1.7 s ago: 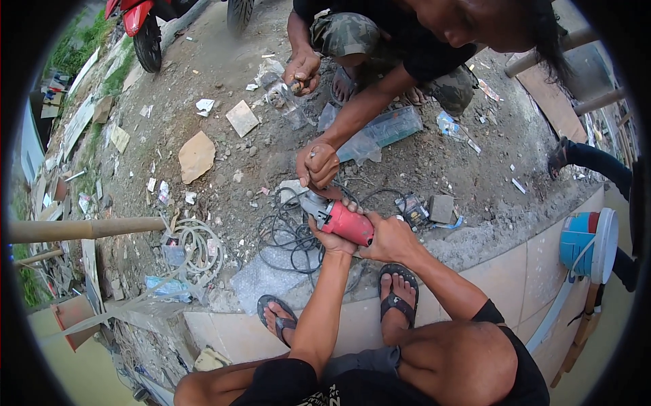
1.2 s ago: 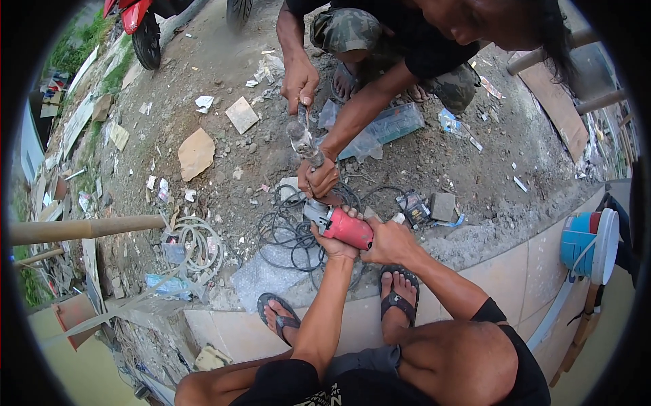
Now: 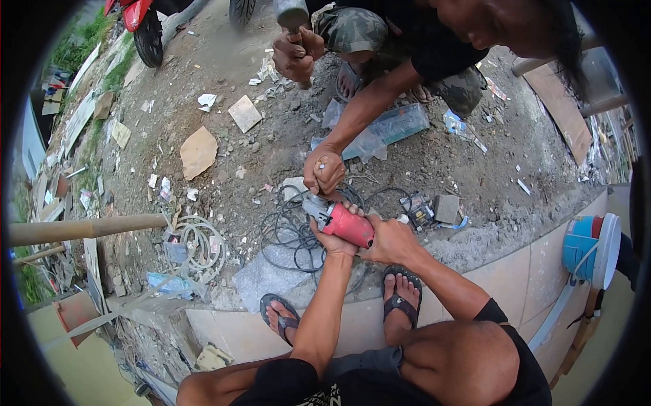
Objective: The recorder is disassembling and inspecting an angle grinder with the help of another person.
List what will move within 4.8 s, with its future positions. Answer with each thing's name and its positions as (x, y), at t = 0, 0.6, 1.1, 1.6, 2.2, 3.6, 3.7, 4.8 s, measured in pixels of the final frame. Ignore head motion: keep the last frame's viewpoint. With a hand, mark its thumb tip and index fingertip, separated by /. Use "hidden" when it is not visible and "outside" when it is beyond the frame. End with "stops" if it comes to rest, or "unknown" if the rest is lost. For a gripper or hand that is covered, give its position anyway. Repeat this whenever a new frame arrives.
red angle grinder: (341, 221) (341, 214) (343, 217) (340, 217) (340, 208) (339, 207) (339, 207) (339, 215)
left hand: (307, 215)/(344, 205) (305, 211)/(344, 199) (309, 215)/(347, 204) (308, 213)/(344, 202) (306, 203)/(343, 193) (304, 201)/(344, 192) (304, 202)/(344, 193) (307, 212)/(343, 202)
right hand: (366, 251)/(374, 221) (366, 248)/(375, 216) (368, 250)/(375, 218) (367, 251)/(374, 218) (367, 243)/(375, 211) (363, 242)/(372, 206) (363, 243)/(372, 206) (365, 246)/(374, 218)

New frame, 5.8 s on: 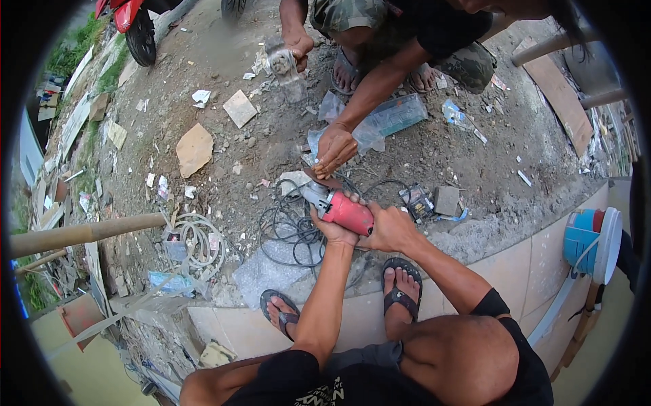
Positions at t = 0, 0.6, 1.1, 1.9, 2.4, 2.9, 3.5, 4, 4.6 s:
red angle grinder: (340, 209) (337, 208) (340, 210) (339, 223) (336, 202) (335, 202) (338, 203) (333, 207) (333, 197)
left hand: (307, 210)/(343, 202) (304, 202)/(342, 195) (307, 204)/(345, 197) (308, 208)/(344, 200) (302, 195)/(343, 187) (301, 197)/(341, 188) (304, 197)/(343, 188) (300, 201)/(337, 192) (298, 190)/(340, 183)
right hand: (364, 251)/(373, 220) (364, 242)/(371, 209) (366, 243)/(374, 212) (365, 242)/(375, 211) (362, 236)/(373, 205) (361, 238)/(371, 206) (363, 239)/(374, 206) (359, 242)/(368, 210) (359, 235)/(369, 202)

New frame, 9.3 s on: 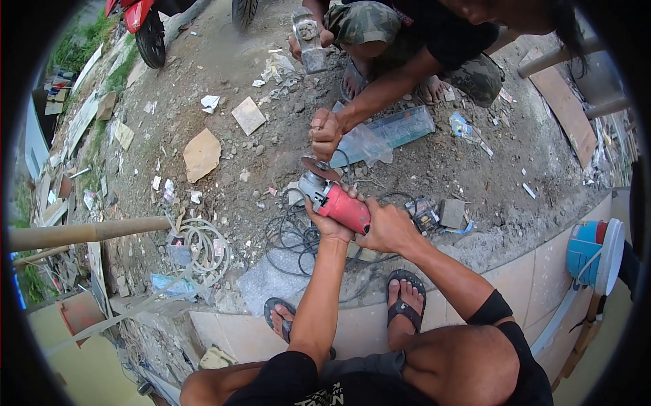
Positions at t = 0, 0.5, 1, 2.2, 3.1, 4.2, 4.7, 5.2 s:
red angle grinder: (337, 202) (336, 205) (330, 223) (338, 225) (346, 230) (358, 242) (360, 244) (361, 249)
left hand: (303, 196)/(342, 188) (302, 200)/(343, 193) (309, 224)/(338, 214) (301, 228)/(345, 213) (308, 223)/(353, 209) (327, 233)/(366, 217) (335, 233)/(370, 219) (335, 236)/(372, 222)
right hand: (363, 239)/(375, 208) (361, 243)/(373, 210) (356, 259)/(368, 222) (361, 260)/(371, 224) (370, 250)/(378, 220) (362, 237)/(355, 183) (370, 224)/(359, 187) (371, 232)/(359, 189)

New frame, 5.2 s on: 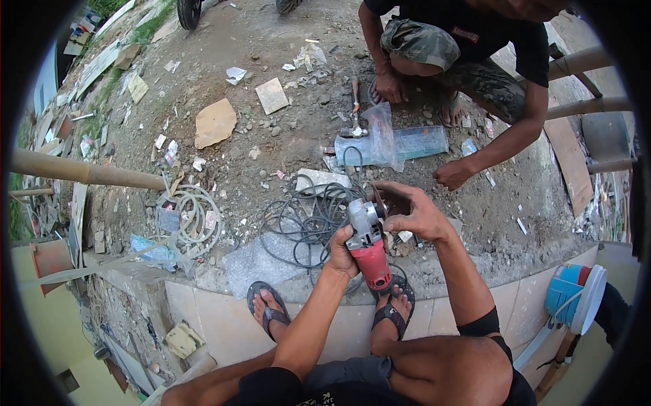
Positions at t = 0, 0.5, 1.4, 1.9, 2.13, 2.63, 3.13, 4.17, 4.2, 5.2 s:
red angle grinder: (368, 244) (363, 249) (368, 253) (361, 256) (359, 253) (360, 251) (328, 252) (332, 253) (332, 252) (337, 249)
left hand: (345, 226)/(380, 220) (331, 229)/(376, 221) (340, 231)/(377, 228) (328, 238)/(370, 226) (329, 238)/(369, 226) (320, 238)/(367, 224) (324, 234)/(335, 246) (321, 236)/(338, 246) (321, 235)/(339, 246) (331, 230)/(343, 239)
right hand: (386, 226)/(376, 185) (368, 238)/(369, 184) (370, 228)/(371, 194) (370, 248)/(359, 192) (369, 246)/(357, 190) (377, 245)/(368, 202) (348, 301)/(365, 238) (349, 299)/(365, 238) (350, 298)/(365, 238) (353, 294)/(369, 238)

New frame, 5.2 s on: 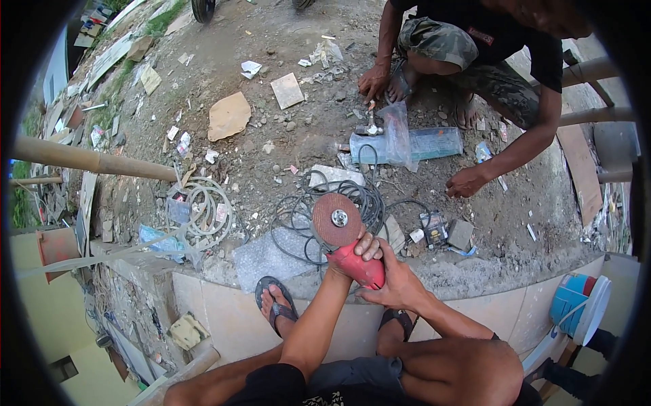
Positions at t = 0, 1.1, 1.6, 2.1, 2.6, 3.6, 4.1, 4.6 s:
red angle grinder: (349, 247) (358, 239) (370, 233) (369, 238) (367, 243) stops
left hand: (344, 228)/(356, 237) (322, 230)/(370, 220) (331, 222)/(372, 209) (327, 225)/(380, 217) (327, 231)/(382, 228) stops
right hand: (363, 293)/(381, 237) (368, 286)/(387, 231) (380, 279)/(399, 224) (381, 284)/(397, 225) (377, 289)/(394, 228) stops

